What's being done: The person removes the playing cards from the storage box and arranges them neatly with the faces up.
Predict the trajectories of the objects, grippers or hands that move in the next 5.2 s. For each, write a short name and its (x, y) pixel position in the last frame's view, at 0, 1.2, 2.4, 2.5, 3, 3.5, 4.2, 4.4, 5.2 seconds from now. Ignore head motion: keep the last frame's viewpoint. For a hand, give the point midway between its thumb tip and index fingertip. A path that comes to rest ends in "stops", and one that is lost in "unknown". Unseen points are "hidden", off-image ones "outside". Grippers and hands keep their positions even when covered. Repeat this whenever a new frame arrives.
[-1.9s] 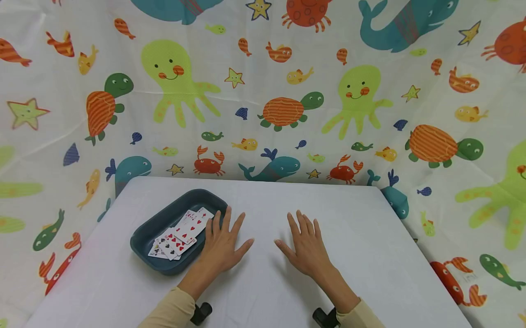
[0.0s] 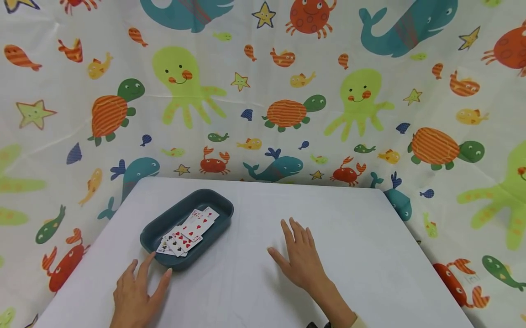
right hand: (271, 237) (228, 244) (181, 238) (179, 237) (181, 231) (180, 231) (185, 230) stops

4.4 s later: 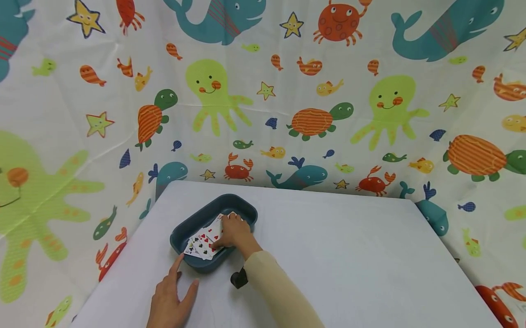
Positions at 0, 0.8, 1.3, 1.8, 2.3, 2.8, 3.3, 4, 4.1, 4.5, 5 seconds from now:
three of hearts playing card: (215, 233) (214, 232) (213, 231) (223, 231) (243, 235) (265, 236) (272, 243) (275, 237) (274, 235) (273, 226) (273, 225)
right hand: (212, 233) (212, 233) (207, 229) (214, 230) (235, 234) (257, 236) (265, 242) (268, 237) (267, 235) (266, 227) (266, 225)

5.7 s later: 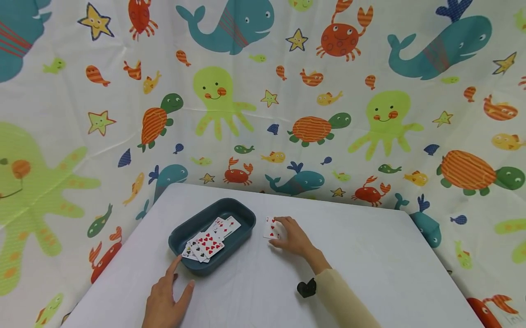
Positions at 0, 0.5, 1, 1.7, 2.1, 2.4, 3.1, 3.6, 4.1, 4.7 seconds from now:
right hand: (267, 231) (267, 229) (254, 229) (218, 234) (201, 239) (194, 245) stops

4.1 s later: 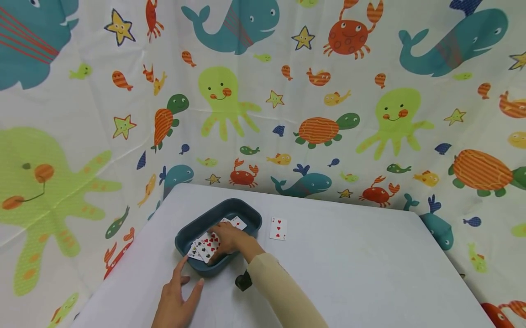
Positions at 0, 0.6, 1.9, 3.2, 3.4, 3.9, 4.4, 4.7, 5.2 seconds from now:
ten of hearts playing card: (212, 241) (210, 240) (225, 239) (284, 238) (289, 238) (300, 238) (302, 235) stops
right hand: (202, 248) (201, 246) (214, 241) (275, 239) (280, 238) (290, 238) (292, 236) stops

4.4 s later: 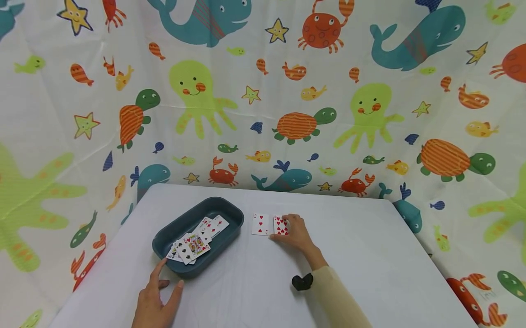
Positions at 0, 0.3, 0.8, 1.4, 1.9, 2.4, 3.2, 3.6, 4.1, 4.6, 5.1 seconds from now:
right hand: (272, 228) (272, 227) (271, 226) (269, 235) (261, 241) (247, 245) (228, 245) (212, 241) (198, 240) (189, 241) (185, 245)

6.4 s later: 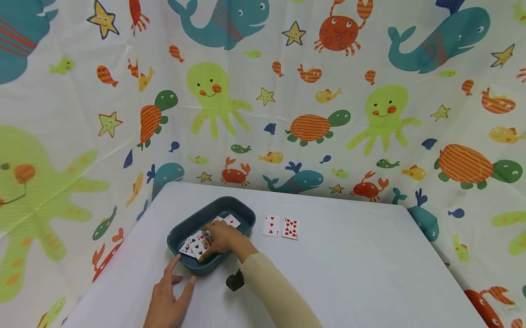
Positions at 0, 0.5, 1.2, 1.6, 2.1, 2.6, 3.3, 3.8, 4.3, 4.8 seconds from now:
hearts face card: (205, 240) (206, 239) (203, 237) (205, 233) (211, 234) (227, 242) (273, 253) (291, 254) (304, 253) (313, 244)
left hand: (181, 268) (181, 268) (181, 268) (181, 268) (182, 270) (182, 275) (183, 280) stops
right hand: (195, 245) (195, 245) (194, 241) (195, 237) (200, 237) (216, 243) (261, 255) (280, 256) (293, 253) (301, 246)

